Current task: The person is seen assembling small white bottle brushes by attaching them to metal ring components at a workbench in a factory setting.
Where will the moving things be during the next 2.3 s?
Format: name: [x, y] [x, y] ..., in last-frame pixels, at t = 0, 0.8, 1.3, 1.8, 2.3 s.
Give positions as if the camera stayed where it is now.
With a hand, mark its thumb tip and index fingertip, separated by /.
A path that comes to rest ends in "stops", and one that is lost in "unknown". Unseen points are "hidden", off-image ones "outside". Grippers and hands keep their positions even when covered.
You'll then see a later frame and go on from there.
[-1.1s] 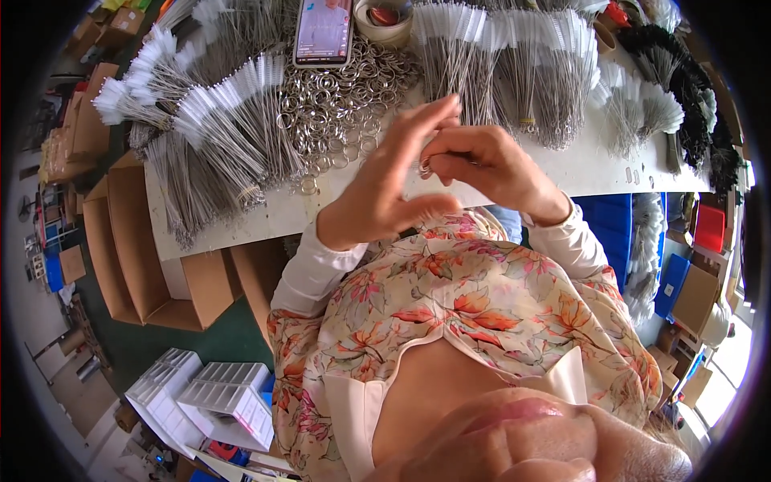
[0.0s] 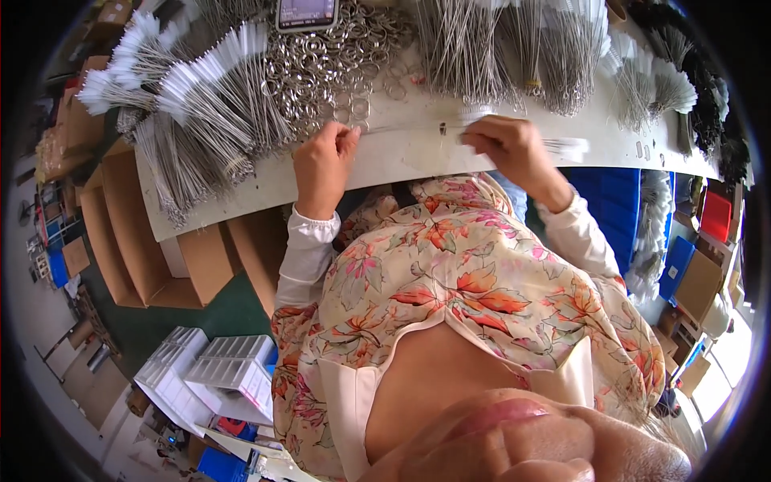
small bunch of white bottle brushes: [518, 140] [453, 138] [452, 135] [374, 103] [366, 117]
metal ring: [358, 128] [352, 154] [347, 131] [345, 114] [338, 92]
left hand: [359, 131]/[345, 135] [347, 150]/[366, 134] [339, 131]/[351, 113] [323, 121]/[314, 71] [323, 89]/[335, 48]
right hand: [469, 140]/[467, 139] [397, 156]/[397, 150] [394, 148]/[396, 141] [380, 106]/[374, 112] [355, 103]/[353, 100]

